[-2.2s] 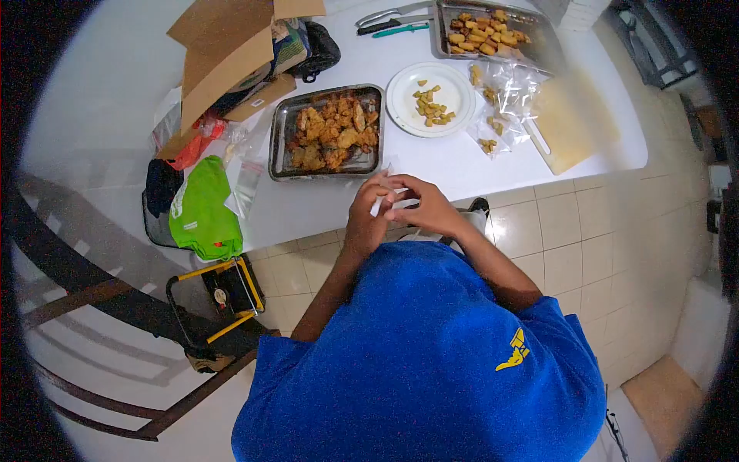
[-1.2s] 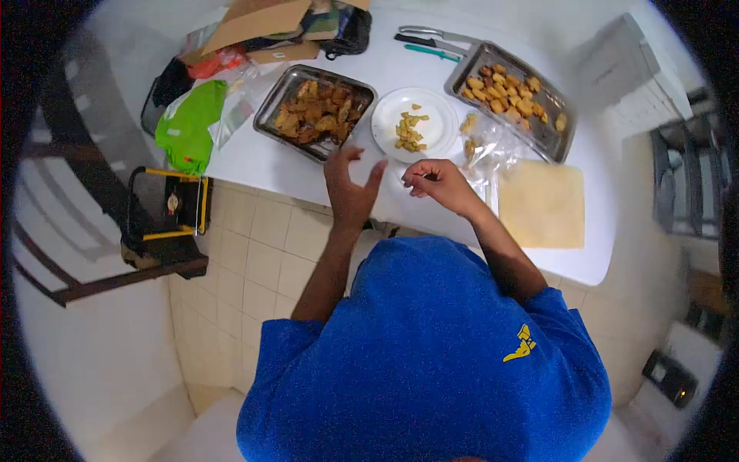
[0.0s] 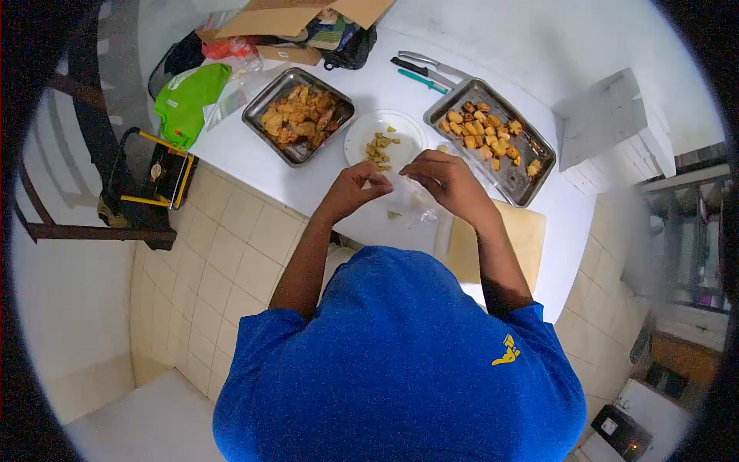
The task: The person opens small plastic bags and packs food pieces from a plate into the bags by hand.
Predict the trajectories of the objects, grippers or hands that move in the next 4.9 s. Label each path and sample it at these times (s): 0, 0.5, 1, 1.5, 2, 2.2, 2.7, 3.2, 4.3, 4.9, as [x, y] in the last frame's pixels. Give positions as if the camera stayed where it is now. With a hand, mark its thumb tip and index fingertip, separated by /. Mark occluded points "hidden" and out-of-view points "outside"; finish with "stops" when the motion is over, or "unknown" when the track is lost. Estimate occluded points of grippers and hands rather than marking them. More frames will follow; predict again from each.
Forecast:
small clear plastic bag: [401, 194] [382, 186] [373, 173] [371, 161] [377, 164] [380, 169] [380, 166] [367, 178] [306, 216] [267, 197]
left hand: [390, 192]/[388, 181] [376, 183]/[372, 178] [350, 165]/[352, 164] [349, 163]/[346, 164] [359, 177]/[356, 169] [370, 175]/[360, 160] [367, 178]/[366, 172] [343, 166]/[345, 153] [308, 224]/[304, 212] [280, 201]/[261, 187]
right hand: [416, 179]/[408, 172] [392, 186]/[392, 176] [397, 163]/[397, 147] [387, 176]/[387, 170] [388, 184]/[388, 170] [394, 183]/[391, 170] [398, 174]/[397, 167] [388, 215]/[390, 208] [310, 221]/[309, 207] [278, 183]/[275, 182]

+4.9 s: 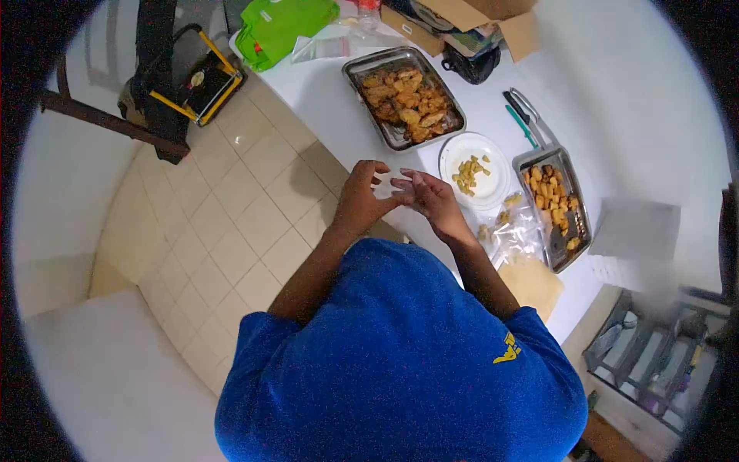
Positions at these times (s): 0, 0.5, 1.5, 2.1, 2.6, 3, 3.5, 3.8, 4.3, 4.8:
small clear plastic bag: [390, 185] [370, 148] [356, 110] [374, 97] [356, 75] [366, 64] [378, 106] [416, 111] [425, 138] [439, 133]
left hand: [404, 196]/[386, 170] [358, 148]/[349, 145] [332, 130]/[350, 112] [333, 106]/[333, 101] [284, 70]/[294, 80] [331, 39]/[379, 44] [386, 67]/[413, 68] [411, 95]/[417, 66] [422, 86]/[425, 77] [420, 89]/[419, 81]
right hand: [416, 179]/[402, 172] [382, 153]/[377, 142] [387, 88]/[379, 86] [421, 91]/[422, 79] [398, 66]/[402, 50] [389, 49]/[386, 36] [408, 75]/[408, 46] [419, 67]/[432, 49] [430, 74]/[467, 68] [448, 83]/[476, 81]

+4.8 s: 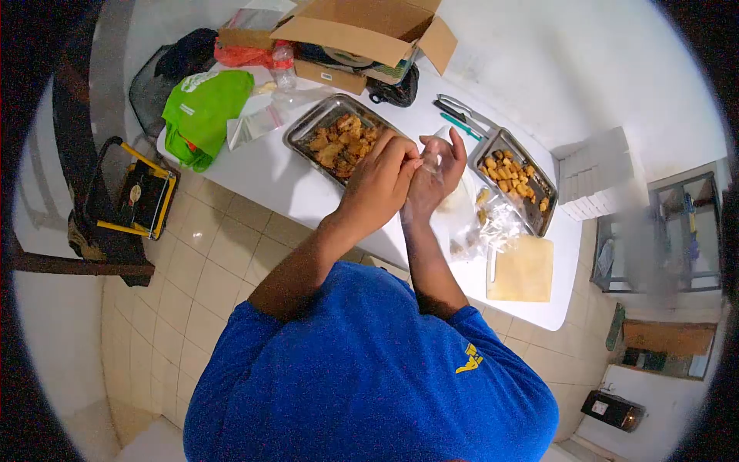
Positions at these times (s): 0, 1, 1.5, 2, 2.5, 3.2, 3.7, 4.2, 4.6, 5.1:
small clear plastic bag: [441, 196] [417, 222] [450, 221] [448, 243] [439, 234] [433, 162] [435, 164] [427, 176] [426, 179] [446, 188]
left hand: [414, 163]/[410, 155] [410, 201]/[401, 197] [437, 202]/[438, 211] [437, 238]/[438, 232] [435, 233]/[429, 215] [408, 157]/[403, 156] [425, 166]/[414, 155] [427, 191]/[423, 178] [417, 190]/[407, 174] [457, 228]/[449, 203]
right hand: [430, 145]/[450, 132] [457, 197]/[443, 179] [475, 219]/[459, 223] [460, 220]/[447, 225] [445, 215]/[438, 221] [464, 152]/[455, 157] [452, 175]/[460, 155] [433, 193]/[442, 148] [443, 191]/[438, 177] [447, 210]/[442, 201]

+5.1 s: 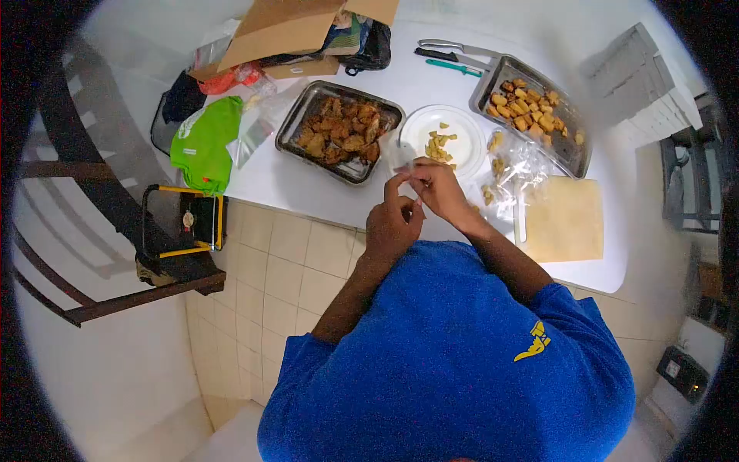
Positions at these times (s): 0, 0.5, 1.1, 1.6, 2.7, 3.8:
small clear plastic bag: [398, 158] [428, 218] [424, 220] [389, 232] [358, 194] [373, 192]
handful of yellow-green food pieces: [438, 147] [438, 147] [438, 147] [438, 147] [451, 154] [446, 142]
left hand: [418, 202]/[402, 177] [449, 225]/[408, 188] [435, 206]/[378, 191] [396, 226]/[347, 223] [368, 193]/[326, 173] [387, 197]/[356, 170]
right hand: [410, 181]/[403, 173] [440, 234]/[437, 211] [433, 231]/[428, 198] [432, 160]/[432, 141] [449, 148]/[449, 138] [445, 140]/[445, 133]

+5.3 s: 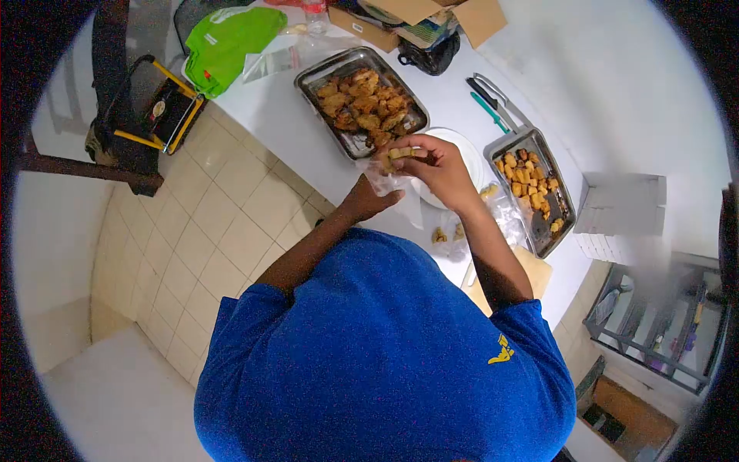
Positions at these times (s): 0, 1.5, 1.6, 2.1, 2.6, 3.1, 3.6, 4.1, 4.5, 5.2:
small clear plastic bag: [390, 182] [388, 186] [388, 186] [386, 182] [372, 185] [376, 170] [422, 122] [508, 166] [533, 167] [472, 216]
handful of yellow-green food pieces: [398, 155] [386, 166] [386, 166] [381, 177] [375, 184] [383, 188] [418, 152] [488, 203] [511, 202] [469, 225]
left hand: [401, 196]/[394, 154] [396, 190]/[397, 167] [397, 190]/[398, 166] [396, 187]/[397, 147] [387, 189]/[398, 153] [390, 202]/[414, 159] [410, 105]/[412, 103] [521, 133]/[521, 123] [551, 120]/[555, 103] [462, 210]/[454, 190]
right hand: [402, 163]/[395, 147] [388, 173]/[380, 160] [389, 175]/[380, 161] [403, 164]/[391, 134] [454, 175]/[456, 154] [412, 176]/[395, 162] [471, 146]/[473, 140] [554, 178]/[548, 156] [599, 170]/[596, 152] [500, 238]/[504, 233]

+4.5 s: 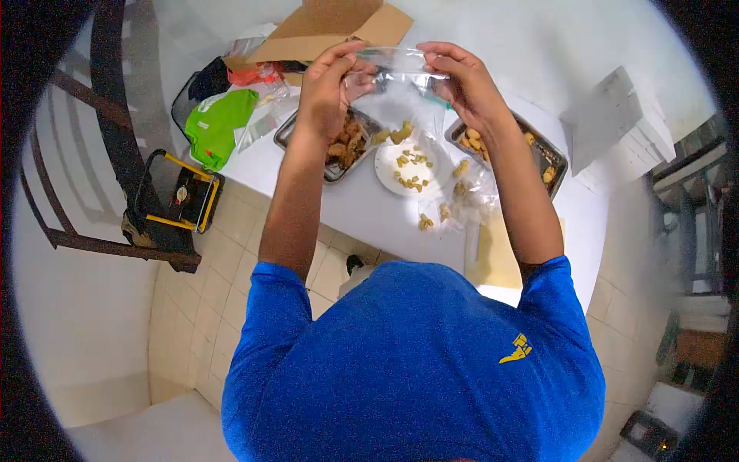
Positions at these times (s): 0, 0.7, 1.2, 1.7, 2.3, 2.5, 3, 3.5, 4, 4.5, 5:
small clear plastic bag: [395, 98] [410, 176] [433, 220] [444, 216] stops
handful of yellow-green food pieces: [395, 134] [411, 185] [412, 227] [429, 224] stops
pack of clear plastic bags: [255, 128] [255, 128] [255, 128] [255, 128] [255, 128] [254, 133] [259, 140] [261, 127] [269, 143] [271, 144] [266, 140]
left hand: [352, 58]/[363, 46] [388, 170]/[376, 158] [425, 197]/[425, 177] [347, 205]/[347, 198] [249, 129]/[245, 127] [266, 118]/[263, 115] [280, 121]/[272, 120] [252, 107]/[255, 109] [237, 149]/[233, 149] [247, 153]/[243, 156] [244, 144]/[246, 143]
right hand: [429, 59]/[420, 50] [432, 179]/[435, 174] [452, 237]/[453, 235] [481, 258]/[493, 245] [353, 202]/[356, 196] [346, 202]/[346, 196] [347, 192]/[347, 185] [353, 186]/[353, 182] [345, 188]/[345, 183] [342, 185]/[343, 180] [344, 193]/[345, 187]

